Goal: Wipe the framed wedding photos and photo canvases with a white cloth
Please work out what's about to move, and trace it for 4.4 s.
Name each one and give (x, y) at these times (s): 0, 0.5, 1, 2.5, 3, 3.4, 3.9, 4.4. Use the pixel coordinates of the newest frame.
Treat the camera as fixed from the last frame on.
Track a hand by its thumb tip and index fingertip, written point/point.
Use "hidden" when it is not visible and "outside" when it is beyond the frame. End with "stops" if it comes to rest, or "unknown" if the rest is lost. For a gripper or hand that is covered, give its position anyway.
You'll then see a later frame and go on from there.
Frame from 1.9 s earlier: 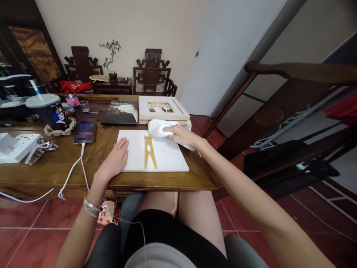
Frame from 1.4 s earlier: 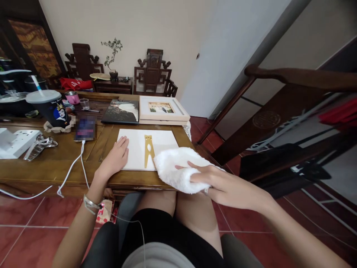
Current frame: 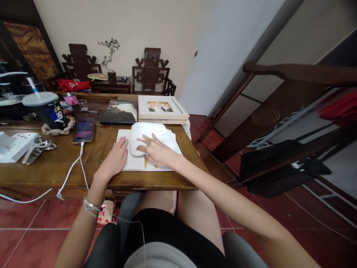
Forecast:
white fluffy cloth: (151, 138) (150, 141) (142, 158) (184, 164) (166, 128) (179, 159) (165, 131) (179, 161)
left hand: (128, 150)/(130, 140) (128, 149)/(130, 141) (119, 135)/(121, 129) (129, 149)/(131, 142) stops
right hand: (150, 154)/(137, 151) (153, 155)/(139, 153) (149, 173)/(135, 177) (206, 177)/(191, 180) (169, 134)/(165, 135) (202, 175)/(196, 181) (172, 143)/(167, 145) (198, 181)/(176, 182)

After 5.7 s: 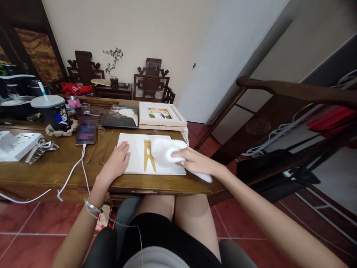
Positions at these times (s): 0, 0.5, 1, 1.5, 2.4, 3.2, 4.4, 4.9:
white fluffy cloth: (172, 153) (159, 150) (156, 145) (156, 158) (139, 156) (134, 132) (166, 134) (181, 167)
left hand: (129, 153)/(131, 146) (129, 152)/(131, 145) (129, 153)/(131, 145) (128, 153)/(132, 145) (115, 138)/(119, 135) (130, 153)/(132, 146) (131, 153)/(132, 147) (133, 154)/(131, 146)
right hand: (181, 162)/(173, 164) (161, 167)/(148, 165) (162, 159)/(148, 160) (160, 178)/(145, 176) (138, 173)/(125, 174) (135, 136)/(127, 137) (169, 139)/(161, 138) (200, 182)/(187, 183)

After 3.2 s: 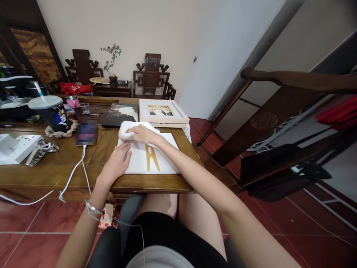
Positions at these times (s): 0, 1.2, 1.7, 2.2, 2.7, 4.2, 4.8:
white fluffy cloth: (134, 131) (167, 131) (184, 166) (166, 133) (183, 169) (154, 136) (155, 153)
right hand: (136, 135)/(128, 136) (170, 136)/(162, 136) (204, 181)/(190, 182) (170, 141)/(164, 144) (205, 185)/(191, 186) (149, 149)/(140, 147) (157, 170)/(145, 169)

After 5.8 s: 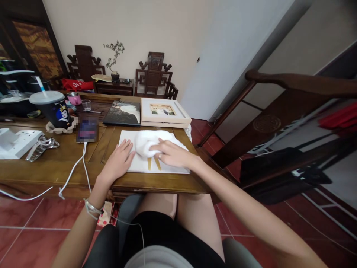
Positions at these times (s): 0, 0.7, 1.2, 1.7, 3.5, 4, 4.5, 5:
white fluffy cloth: (156, 144) (160, 131) (182, 161) (167, 132) hidden (165, 147) (160, 140) (159, 150)
right hand: (156, 154)/(148, 156) (162, 134)/(155, 134) (193, 176)/(186, 173) (172, 135)/(166, 137) unknown

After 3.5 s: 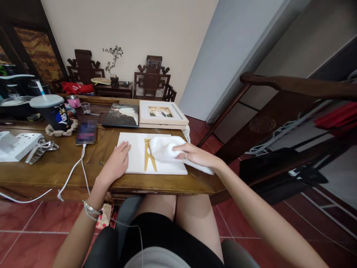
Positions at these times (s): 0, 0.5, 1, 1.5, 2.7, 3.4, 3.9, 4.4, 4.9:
white fluffy cloth: hidden (162, 148) (157, 142) (156, 152) (156, 162) (141, 152) (150, 142) (133, 132) (172, 148)
left hand: (127, 154)/(131, 147) (127, 154)/(131, 147) (127, 154)/(132, 147) (127, 154)/(132, 146) (127, 154)/(131, 147) (117, 139)/(118, 132) (131, 153)/(134, 149) stops

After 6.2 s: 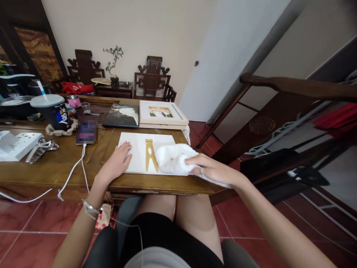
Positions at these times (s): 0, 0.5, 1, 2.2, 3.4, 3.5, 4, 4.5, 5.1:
white fluffy cloth: (179, 159) (169, 139) (178, 159) (174, 152) (153, 133) (154, 137) (154, 158) (146, 141) (149, 145)
left hand: (131, 155)/(133, 149) (131, 154)/(133, 148) (131, 155)/(133, 149) (131, 155)/(133, 149) (129, 153)/(133, 148) (129, 153)/(133, 148) (129, 153)/(133, 148) (125, 144)/(126, 136) (130, 151)/(131, 144)
right hand: (189, 170)/(180, 166) (171, 147)/(167, 151) (186, 170)/(177, 164) (175, 152)/(169, 151) (147, 139)/(141, 140) (146, 146)/(139, 144) (157, 176)/(145, 176) (136, 153)/(130, 149) (153, 152)/(150, 157)

